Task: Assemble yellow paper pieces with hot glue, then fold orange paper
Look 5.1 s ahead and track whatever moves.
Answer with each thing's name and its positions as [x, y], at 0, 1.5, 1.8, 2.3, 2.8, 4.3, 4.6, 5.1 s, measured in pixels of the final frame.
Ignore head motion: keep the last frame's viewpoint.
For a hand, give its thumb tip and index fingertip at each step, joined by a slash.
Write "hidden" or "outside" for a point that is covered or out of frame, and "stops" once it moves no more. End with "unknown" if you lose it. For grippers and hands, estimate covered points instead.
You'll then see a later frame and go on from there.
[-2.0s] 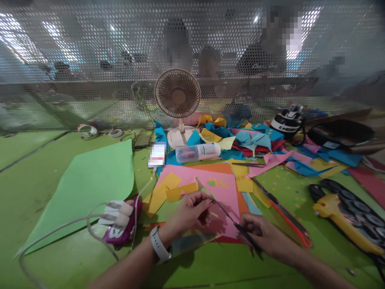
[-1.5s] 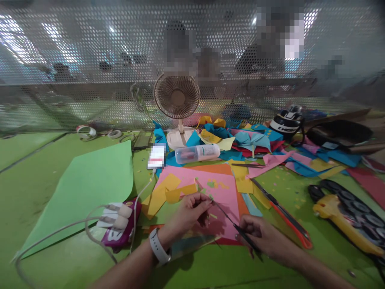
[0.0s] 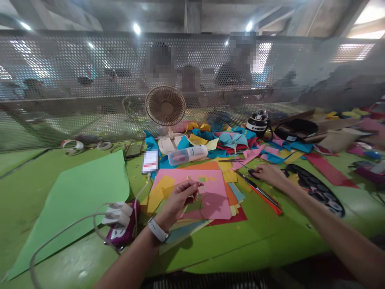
yellow paper cutout: [171, 190] [171, 190] [171, 190] [177, 188] [171, 180] [173, 178] stops
left hand: [199, 186]/[200, 187] [164, 169]/[167, 168] [171, 185]/[170, 181] [171, 191]/[170, 191] [167, 183]/[167, 181] stops
right hand: [252, 172]/[257, 175] [243, 171]/[243, 170] [245, 175]/[242, 174] [272, 183]/[268, 184] [269, 188]/[268, 190] [264, 168]/[264, 171] [271, 173]/[269, 175] [270, 182]/[267, 184]

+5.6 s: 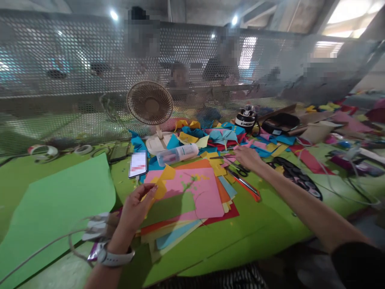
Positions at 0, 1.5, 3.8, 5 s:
yellow paper cutout: [163, 181] [163, 180] [163, 181] [163, 216]
metal tweezers: [223, 157] [241, 182] [235, 200] [235, 200]
yellow hot glue gun: [280, 170] [280, 170] hidden [160, 214]
left hand: [158, 189]/[157, 187] [156, 188]/[157, 186] [162, 196]/[161, 181] [169, 226]/[171, 193]
right hand: [237, 157]/[233, 155] [239, 184]/[236, 182] unknown

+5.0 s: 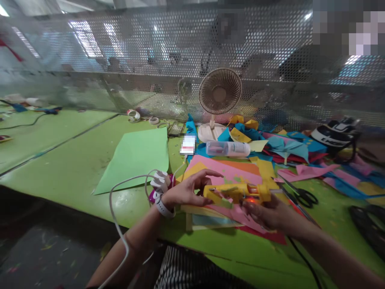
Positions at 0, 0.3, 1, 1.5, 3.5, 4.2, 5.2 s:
yellow paper cutout: [211, 193] [210, 193] [210, 194] [210, 194] [221, 182] [221, 180] [221, 179]
yellow hot glue gun: [245, 192] [245, 192] [243, 192] [242, 192] [327, 196] [337, 204] [337, 204]
left hand: [215, 204]/[221, 177] [215, 205]/[222, 178] [215, 206]/[224, 181] [215, 206]/[224, 181] [214, 193]/[219, 173] stops
right hand: [244, 203]/[246, 214] [242, 203]/[243, 213] [240, 207]/[238, 210] [239, 209]/[240, 216] [318, 202]/[324, 195] [319, 208]/[317, 203] [306, 228]/[297, 219]

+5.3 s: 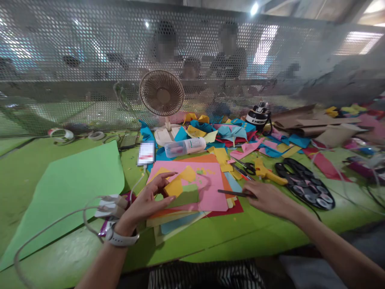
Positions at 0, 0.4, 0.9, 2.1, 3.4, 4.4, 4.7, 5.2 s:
metal tweezers: [237, 193] [247, 173] [240, 176] [229, 177] [226, 179] [226, 180] stops
right hand: [251, 197]/[245, 196] [244, 183]/[238, 181] [233, 180]/[225, 179] [217, 175]/[217, 173] [216, 179]/[213, 175] [216, 181]/[213, 179] stops

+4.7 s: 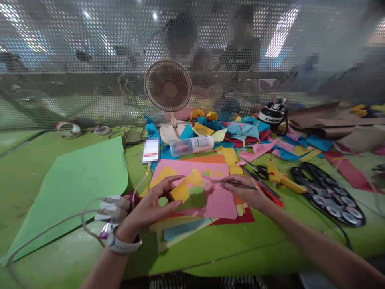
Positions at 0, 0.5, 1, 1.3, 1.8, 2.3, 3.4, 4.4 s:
yellow paper cutout: [185, 186] [186, 186] [187, 187] [187, 191] [185, 204] [187, 216] [188, 218] [190, 223]
metal tweezers: [235, 184] [235, 185] [240, 178] [234, 189] [215, 194] [213, 196] stops
left hand: [181, 201]/[184, 177] [182, 201]/[184, 178] [181, 203]/[184, 178] [184, 208]/[187, 182] [184, 220]/[190, 189] [184, 230]/[195, 198] [183, 234]/[195, 201] [180, 222]/[196, 202]
right hand: [225, 186]/[222, 183] [225, 186]/[221, 183] [231, 179]/[228, 176] [219, 190]/[215, 183] [201, 199]/[199, 191] [198, 203]/[198, 198] [198, 203]/[199, 199] [197, 206]/[199, 202]

